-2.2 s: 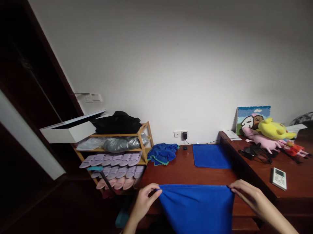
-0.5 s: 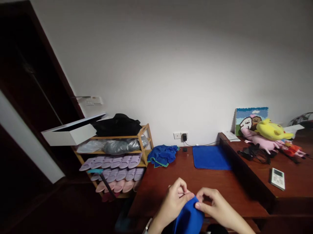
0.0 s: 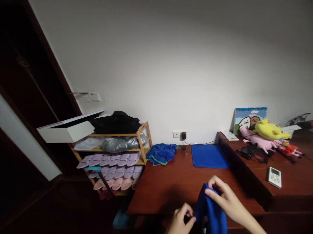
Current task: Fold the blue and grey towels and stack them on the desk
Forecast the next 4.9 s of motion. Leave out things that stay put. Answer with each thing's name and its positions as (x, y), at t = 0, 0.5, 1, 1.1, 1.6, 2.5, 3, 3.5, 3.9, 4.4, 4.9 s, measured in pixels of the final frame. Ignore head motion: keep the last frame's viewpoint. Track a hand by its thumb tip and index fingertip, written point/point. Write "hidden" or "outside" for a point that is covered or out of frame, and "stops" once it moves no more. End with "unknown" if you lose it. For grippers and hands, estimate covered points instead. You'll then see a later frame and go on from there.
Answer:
small blue towel: (211, 211) (225, 221) (219, 213) (216, 211) (207, 209) (202, 209) (200, 208) (221, 192) (203, 184) (195, 192) (202, 186)
left hand: (194, 222)/(193, 218) (209, 231)/(207, 226) (183, 205)/(182, 203) (180, 200)/(178, 200) (173, 194)/(169, 192) (169, 187)/(171, 179) (166, 194)/(169, 196) (188, 155)/(189, 154) (176, 160)/(177, 159) (172, 204)/(169, 206) (177, 182)/(173, 182)
right hand: (206, 190)/(211, 193) (229, 201)/(232, 203) (250, 200)/(250, 194) (249, 200)/(244, 188) (248, 197)/(245, 193) (241, 194)/(236, 186) (238, 212)/(235, 213) (248, 180)/(247, 175) (187, 210)/(180, 206) (223, 203)/(229, 209) (230, 178)/(228, 178)

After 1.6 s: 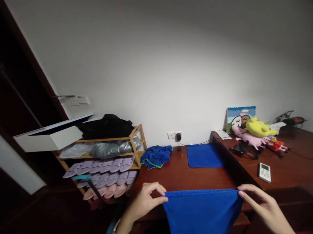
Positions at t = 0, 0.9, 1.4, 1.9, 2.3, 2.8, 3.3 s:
small blue towel: (202, 211) (197, 211) (194, 210) (215, 191) (198, 185) (191, 193) (198, 186)
left hand: (167, 198)/(163, 196) (163, 191)/(165, 183) (160, 199)/(163, 201) (182, 157)/(183, 155) (171, 162)/(171, 161) (168, 208)/(165, 211) (172, 185)/(168, 185)
right hand: (240, 195)/(237, 191) (233, 192)/(229, 184) (231, 210)/(228, 211) (240, 177)/(238, 173) (182, 213)/(175, 209) (219, 202)/(225, 207) (223, 176)/(222, 177)

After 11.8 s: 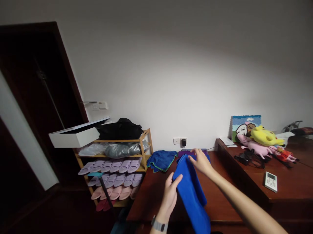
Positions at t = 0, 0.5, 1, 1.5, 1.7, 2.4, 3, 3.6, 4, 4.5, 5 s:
large blue towel: (192, 192) (188, 208) (199, 207) (198, 198) (195, 186) (197, 186) (192, 189) (188, 183) stops
left hand: (182, 176)/(178, 171) (190, 184)/(193, 184) (196, 190)/(196, 187) (174, 179)/(174, 180) (148, 175)/(148, 178) (135, 175)/(141, 172) (157, 174)/(161, 176) (161, 186)/(159, 179) (161, 184)/(161, 178) stops
right hand: (189, 160)/(190, 159) (193, 187)/(192, 187) (198, 187)/(196, 190) (219, 181)/(217, 187) (246, 178)/(243, 178) (259, 177)/(260, 173) (226, 173)/(224, 174) (216, 190)/(216, 183) (206, 184)/(207, 178) (173, 183)/(174, 177) (218, 183)/(219, 176)

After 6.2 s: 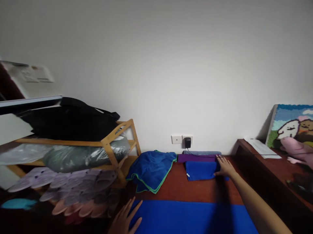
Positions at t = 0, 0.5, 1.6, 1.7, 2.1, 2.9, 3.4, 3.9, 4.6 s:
small blue towel: (202, 170) (198, 172) (151, 179) stops
folded grey and purple towel stack: (200, 157) (195, 158) (157, 161) stops
left hand: (139, 218)/(141, 201) (138, 218)/(141, 201) (140, 219)/(142, 201) (141, 218)/(142, 201) (143, 214)/(144, 198) (145, 214)/(145, 199) (145, 212)/(145, 197) (142, 215)/(142, 198) (142, 214)/(142, 198)
right hand: (216, 174)/(216, 156) (212, 172)/(209, 160) (171, 203)/(169, 192) (169, 225)/(168, 206) (171, 224)/(172, 204) (247, 217)/(244, 201) (251, 217)/(248, 201) (229, 211)/(231, 197) (236, 216)/(236, 201)

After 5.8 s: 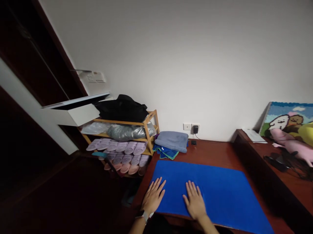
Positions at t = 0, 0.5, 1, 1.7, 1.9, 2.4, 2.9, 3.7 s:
left hand: (164, 191)/(166, 180) (163, 190)/(165, 180) (167, 171)/(167, 164) (167, 168)/(166, 161) stops
right hand: (184, 196)/(186, 184) (253, 207)/(253, 196) (189, 174)/(191, 166) (232, 177)/(234, 169) (237, 178)/(238, 170) (184, 170)/(185, 162) (223, 172)/(226, 166) (217, 171)/(218, 164)

